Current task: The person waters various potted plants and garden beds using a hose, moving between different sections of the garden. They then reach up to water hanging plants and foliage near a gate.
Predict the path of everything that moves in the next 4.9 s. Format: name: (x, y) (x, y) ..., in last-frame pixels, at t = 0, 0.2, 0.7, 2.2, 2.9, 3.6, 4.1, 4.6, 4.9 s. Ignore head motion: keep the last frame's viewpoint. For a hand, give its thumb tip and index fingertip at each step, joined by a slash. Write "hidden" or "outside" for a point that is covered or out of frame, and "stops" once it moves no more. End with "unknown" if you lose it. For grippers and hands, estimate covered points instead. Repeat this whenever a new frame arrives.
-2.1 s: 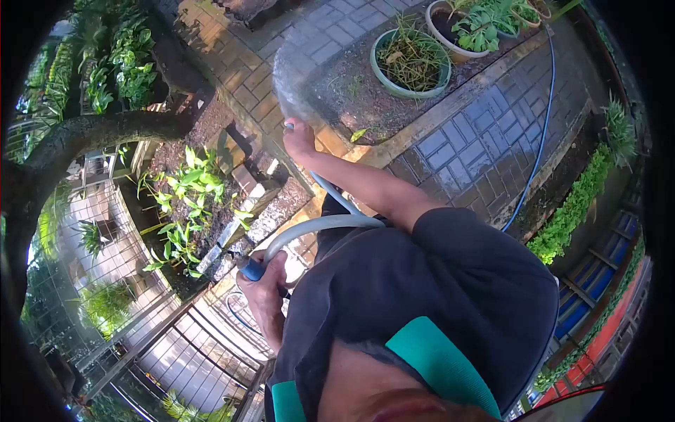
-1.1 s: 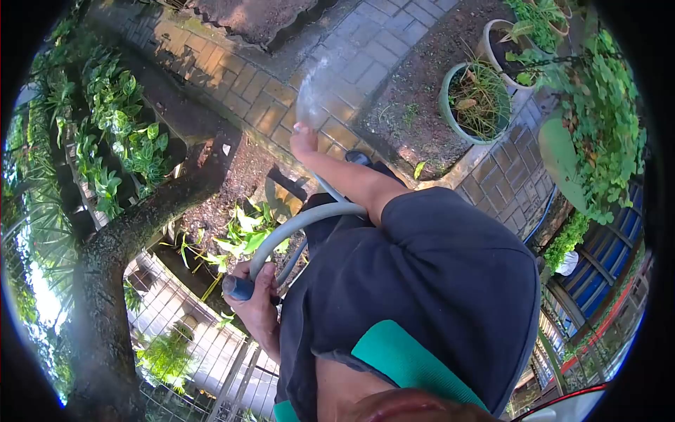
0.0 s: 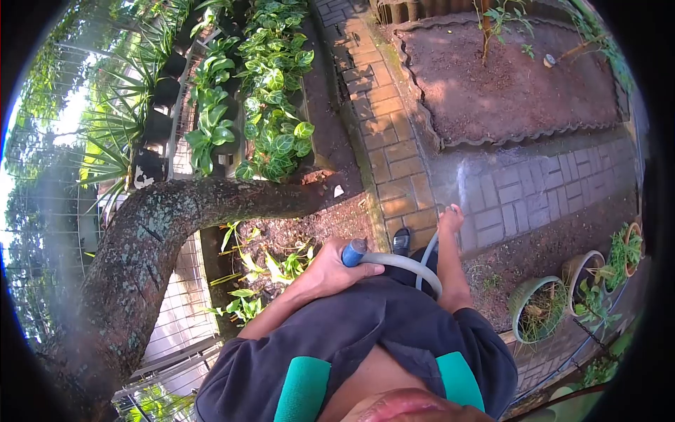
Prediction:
grey-blue garden hose: (420, 269) (427, 273) (458, 276) (536, 223) (548, 178) (603, 178) (618, 178) (621, 165) (628, 148)
blue-handled garden tool: (353, 253) (363, 245) (426, 227) (546, 125) (552, 81) (615, 115) (632, 120) hidden hidden
left hand: (379, 271)/(369, 268) (391, 261)/(380, 259) (445, 247)/(437, 244) (557, 153)/(550, 149) (562, 106)/(556, 102) (619, 134)/(616, 130) (635, 138)/(631, 134) unknown
right hand: (448, 207)/(450, 205) (463, 209)/(465, 205) (502, 210)/(505, 210) (550, 181)/(550, 180) (552, 161)/(552, 160) (592, 149)/(591, 148) (612, 170)/(612, 171) (606, 147)/(606, 147) (618, 145)/(618, 145)

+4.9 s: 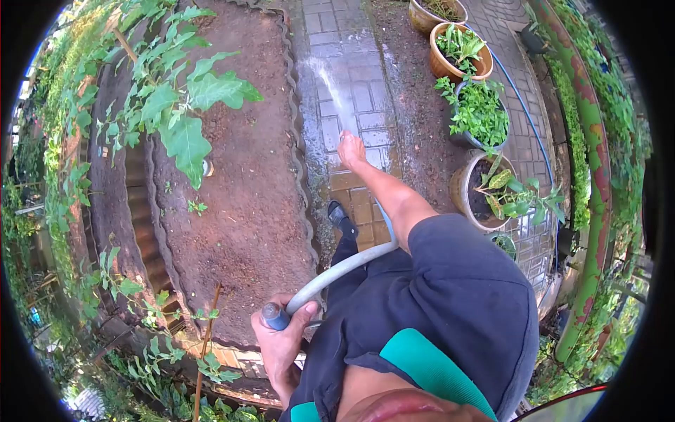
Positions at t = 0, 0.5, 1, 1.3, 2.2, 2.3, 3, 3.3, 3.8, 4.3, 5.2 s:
grey-blue garden hose: (384, 249) (373, 192) (362, 55) outside outside outside outside outside outside outside outside
blue-handled garden tool: (275, 316) (256, 215) (258, 27) outside outside outside outside outside outside outside outside
left hand: (316, 306)/(306, 305) (295, 207)/(286, 210) (292, 21)/(283, 27) outside outside outside outside outside outside outside outside
right hand: (344, 143)/(343, 136) (330, 104)/(328, 99) (327, 30)/(326, 28) outside outside outside outside outside outside outside outside

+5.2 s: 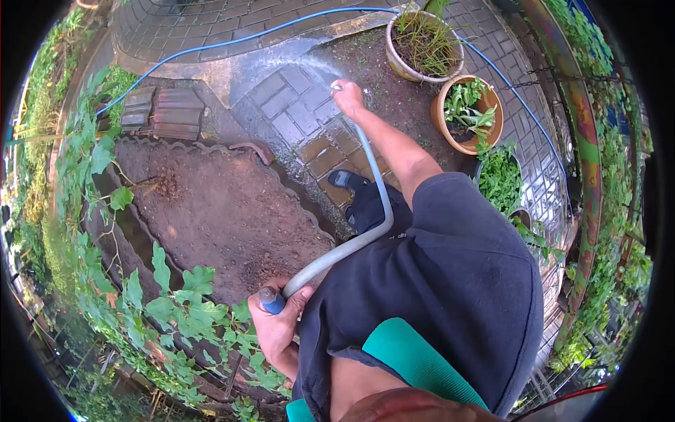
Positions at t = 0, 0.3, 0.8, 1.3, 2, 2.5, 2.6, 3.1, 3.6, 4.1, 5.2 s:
grey-blue garden hose: (387, 224) (404, 234) (405, 281) (387, 305) (460, 300) (489, 311) (491, 308) (489, 319) (470, 324) (460, 332) (462, 328)
blue-handled garden tool: (272, 301) (290, 328) (314, 360) (323, 382) (415, 360) (463, 370) (465, 366) (464, 370) (438, 376) (442, 357) (448, 345)
left hand: (311, 289)/(298, 288) (326, 317)/(314, 315) (344, 350)/(333, 350) (349, 369)/(339, 369) (433, 350)/(424, 350) (473, 362)/(469, 361) (475, 358)/(470, 357) (475, 360)/(470, 357) (451, 366)/(442, 363) (451, 353)/(445, 348) (452, 343)/(444, 336)
right hand: (334, 90)/(334, 86) (443, 84)/(445, 81) (328, 162)/(325, 156) (285, 194)/(283, 188) (482, 149)/(484, 144) (539, 195)/(539, 190) (542, 199)/(543, 195) (539, 197)/(540, 193) (503, 222)/(506, 218) (503, 251)/(505, 248) (516, 257)/(519, 250)

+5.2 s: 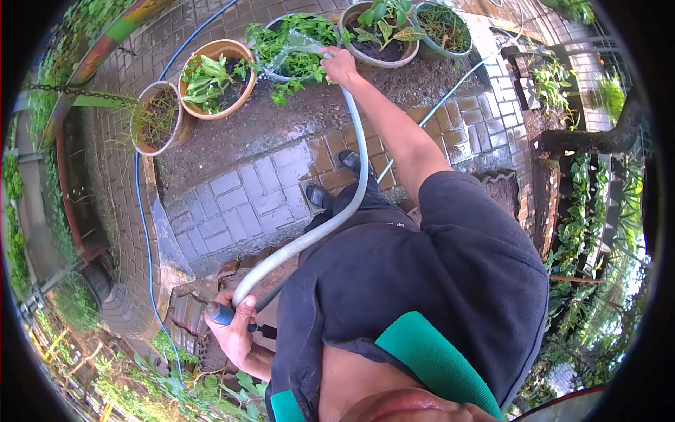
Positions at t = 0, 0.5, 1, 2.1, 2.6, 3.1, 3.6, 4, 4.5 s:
grey-blue garden hose: (354, 206) (298, 235) (291, 268) (274, 284) (286, 265) (343, 225) (405, 216) (443, 181) (474, 175)
blue-handled garden tool: (223, 314) (252, 374) (294, 386) (285, 388) (250, 374) (213, 330) (246, 226) (328, 174) (425, 87)
left hand: (250, 296)/(244, 296) (261, 354)/(260, 353) (294, 367)/(295, 367) (286, 369)/(287, 366) (261, 358)/(259, 356) (234, 315)/(230, 317) (287, 227)/(277, 227) (368, 174)/(354, 178) (454, 112)/(437, 108)
right hand: (328, 60)/(323, 53) (185, 167)/(182, 165) (217, 264)/(218, 265) (150, 267)/(151, 269) (154, 226)/(149, 228) (317, 121)/(314, 122) (456, 160)/(455, 159) (483, 125)/(483, 121) (498, 144)/(499, 142)

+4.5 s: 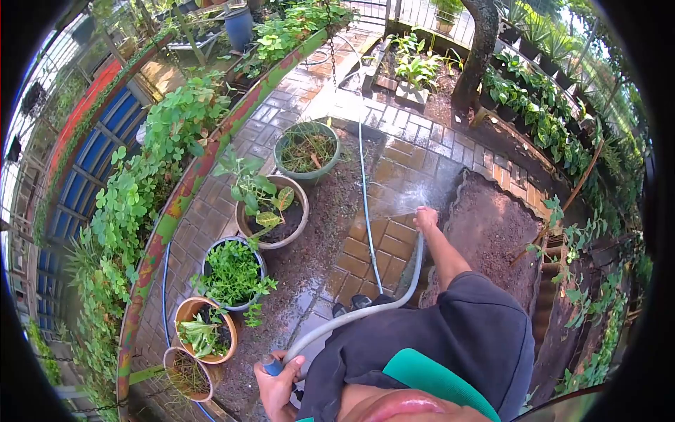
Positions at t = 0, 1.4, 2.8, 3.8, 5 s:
grey-blue garden hose: (400, 303) (438, 246) (466, 122) (506, 94) (515, 86)
blue-handled garden tool: (273, 366) (358, 232) (429, 57) (481, 41) (489, 41)
left hand: (304, 357)/(295, 360) (385, 239)/(373, 241) (441, 69)/(434, 69) (487, 50)/(483, 49) (495, 51)/(492, 49)
right hand: (417, 212)/(417, 208) (451, 186)/(451, 184) (504, 156)/(505, 156) (536, 138)/(536, 138) (553, 127)/(554, 128)

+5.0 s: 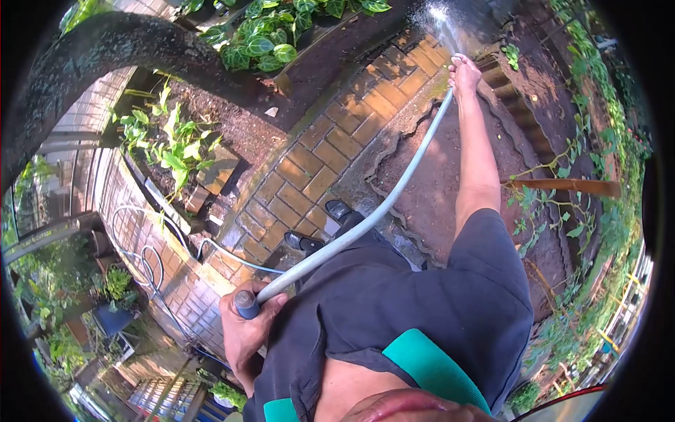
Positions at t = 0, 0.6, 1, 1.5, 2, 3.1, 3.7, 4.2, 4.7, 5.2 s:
grey-blue garden hose: (382, 210) (278, 248) (252, 262) (290, 264) (323, 229) (383, 233) (386, 221) (371, 215) (232, 230) (209, 337)
blue-handled garden tool: (247, 305) (223, 370) (226, 382) (228, 370) (231, 357) (243, 345) (251, 343) (238, 339) (194, 363) (232, 410)
left hand: (285, 298)/(273, 298) (244, 356)/(240, 355) (237, 369)/(237, 368) (244, 358)/(242, 355) (256, 344)/(250, 343) (277, 336)/(267, 331) (286, 336)/(272, 331) (267, 334)/(257, 326) (196, 360)/(200, 357) (222, 400)/(227, 399)
right hand: (453, 58)/(455, 55) (270, 22)/(271, 16) (214, 50)/(214, 44) (212, 40)/(210, 38) outside outside (514, 0)/outside outside (267, 97)/(266, 89) (145, 260)/(142, 255)

